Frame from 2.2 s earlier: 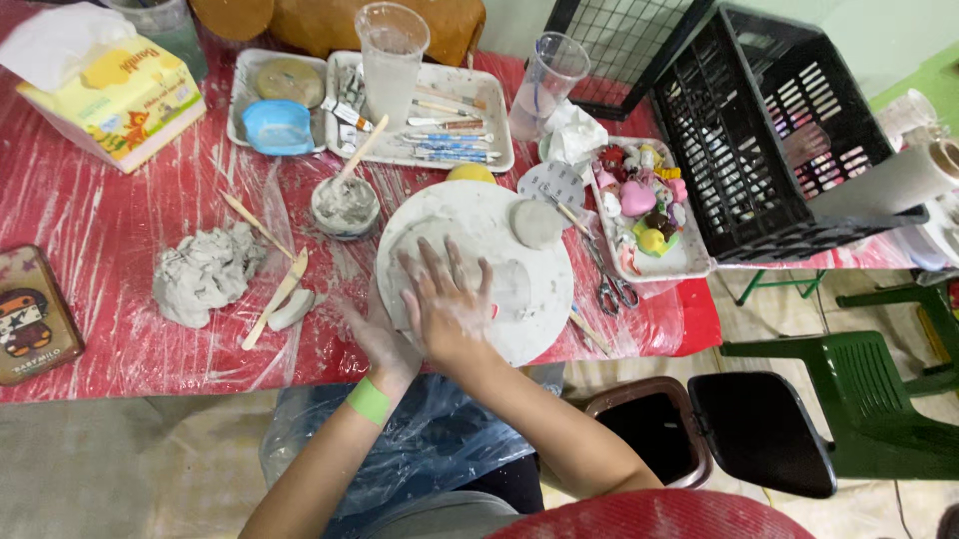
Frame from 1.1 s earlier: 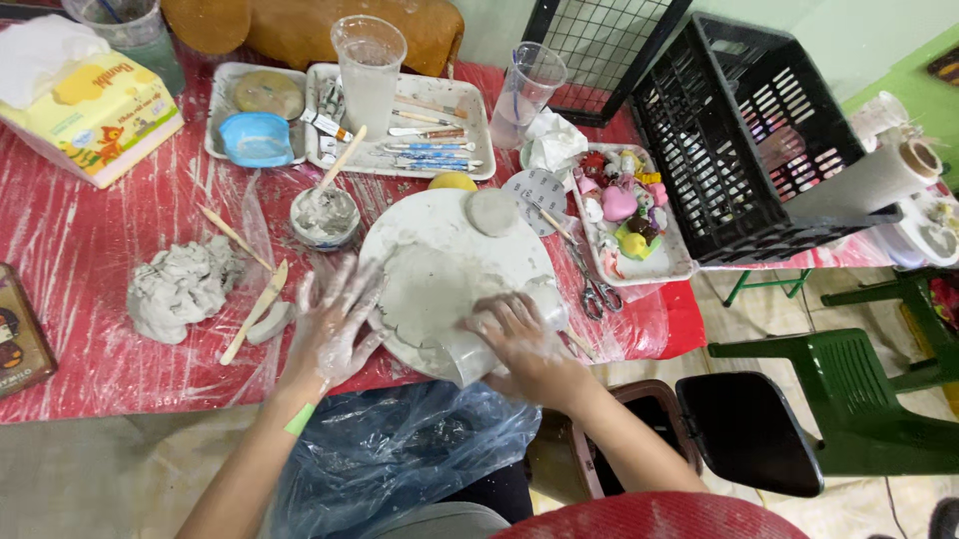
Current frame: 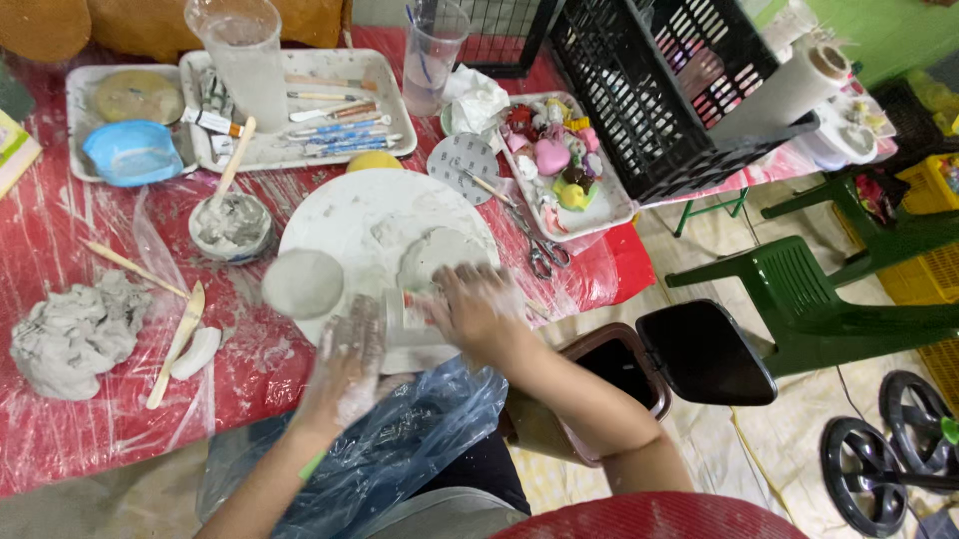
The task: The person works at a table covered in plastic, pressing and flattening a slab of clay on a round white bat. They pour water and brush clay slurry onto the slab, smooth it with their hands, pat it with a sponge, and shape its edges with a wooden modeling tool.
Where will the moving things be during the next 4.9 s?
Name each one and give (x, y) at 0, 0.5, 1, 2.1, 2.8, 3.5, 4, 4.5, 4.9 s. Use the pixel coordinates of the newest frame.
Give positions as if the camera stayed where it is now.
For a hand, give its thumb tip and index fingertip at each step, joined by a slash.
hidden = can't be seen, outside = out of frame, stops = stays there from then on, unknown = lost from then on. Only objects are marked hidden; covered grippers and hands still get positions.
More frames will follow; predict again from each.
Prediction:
clear plastic bottle: (447, 314) (460, 312) (452, 261) (451, 253) (448, 236) (438, 274) (451, 214) (508, 208) (503, 227)
flat gray clay slab: (445, 269) (447, 261) (443, 260) (437, 282) (436, 287) (438, 284) (436, 285) (422, 300) (419, 303)
small round clay disc: (303, 283) (321, 303) (321, 303) (321, 303) (321, 303) (321, 303) (321, 303) (325, 222) (340, 202)
left hand: (410, 380)/(377, 315) (433, 371)/(378, 317) (430, 369)/(383, 324) (400, 375)/(371, 308) (384, 378)/(354, 306) (370, 378)/(348, 306) (373, 380)/(349, 308) (336, 331)/(330, 273) (452, 331)/(404, 266)
right hand: (418, 306)/(432, 266) (438, 292)/(438, 247) (426, 187)/(434, 165) (396, 236)/(406, 185) (409, 215)/(419, 176) (389, 327)/(402, 260) (453, 152)/(457, 153) (487, 217)/(512, 155) (487, 245)/(493, 207)

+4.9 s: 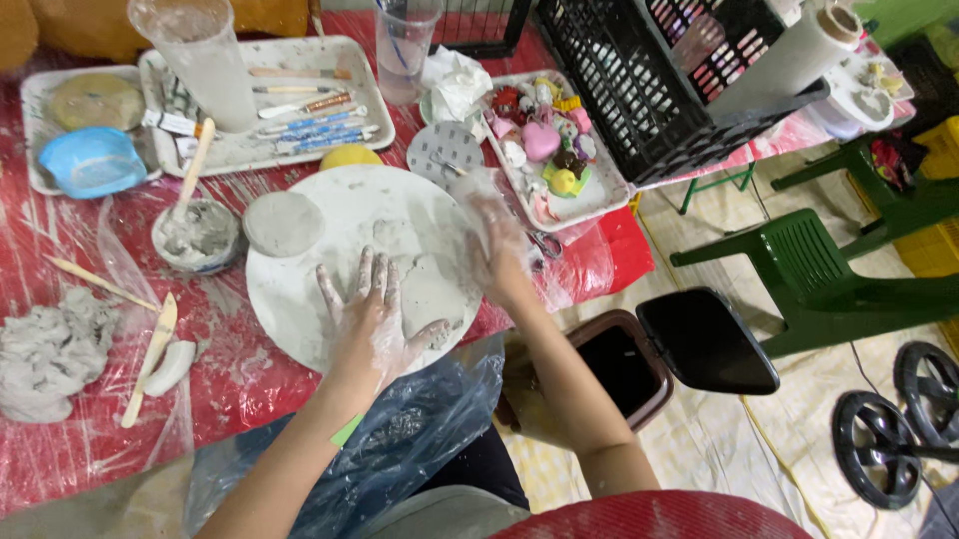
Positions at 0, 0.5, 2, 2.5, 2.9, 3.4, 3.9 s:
flat gray clay slab: (409, 299) (404, 304) (384, 304) (392, 307) (400, 304) (416, 292) (423, 287)
small round clay disc: (283, 223) (283, 223) (283, 223) (283, 223) (283, 223) (274, 254) (263, 274)
left hand: (443, 328)/(390, 262) (418, 347)/(381, 280) (458, 370)/(436, 291) (451, 360)/(399, 281) (376, 342)/(359, 277) (354, 359)/(343, 306) (344, 330)/(333, 278)
right hand: (478, 235)/(482, 196) (448, 287)/(439, 257) (462, 276)/(462, 241) (468, 279)/(466, 247) (467, 281)/(461, 250) (451, 228)/(449, 198) (375, 248)/(363, 203)

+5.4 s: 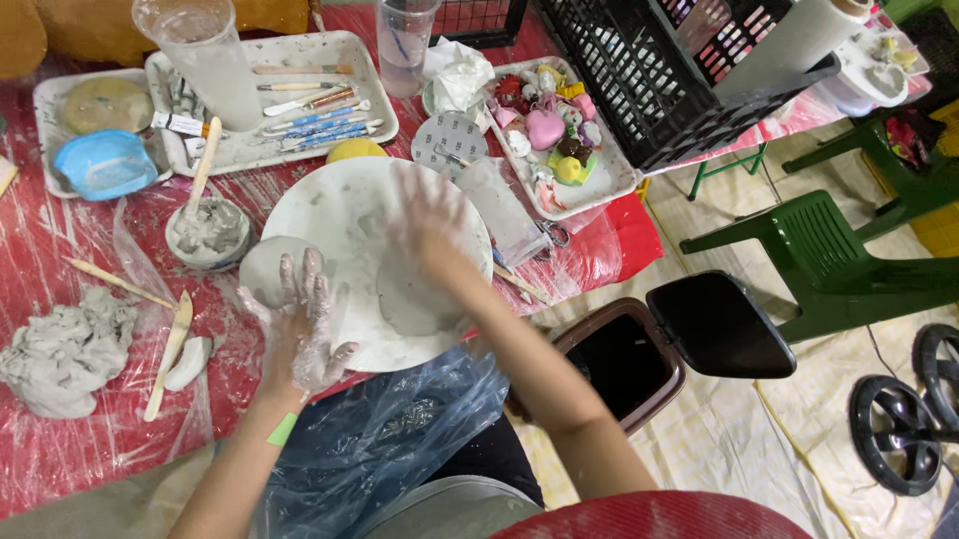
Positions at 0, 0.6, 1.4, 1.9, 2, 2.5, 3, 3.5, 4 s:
round white pottery bat: (376, 264) (378, 263) (381, 266) (378, 254) (378, 252) (383, 254) (387, 256) (387, 254) (375, 230)
flat gray clay slab: (424, 284) (435, 255) (438, 264) (428, 266) (426, 263) (441, 242) (441, 271) (439, 261) (419, 244)
small round clay disc: (279, 271) (295, 296) (289, 282) (290, 270) (292, 273) (303, 288) (303, 274) (297, 255) (290, 246)
left hand: (359, 343)/(318, 273) (397, 357)/(343, 288) (371, 329)/(333, 272) (373, 320)/(341, 258) (378, 317)/(347, 256) (408, 333)/(346, 268) (396, 321)/(332, 261) (383, 320)/(319, 245) (379, 296)/(320, 230)
right hand: (384, 225)/(398, 171) (368, 270)/(352, 220) (347, 287)/(331, 233) (371, 232)/(381, 171) (376, 212)/(392, 157) (334, 276)/(325, 215) (423, 234)/(432, 176) (346, 266)/(363, 208) (384, 154)/(410, 109)

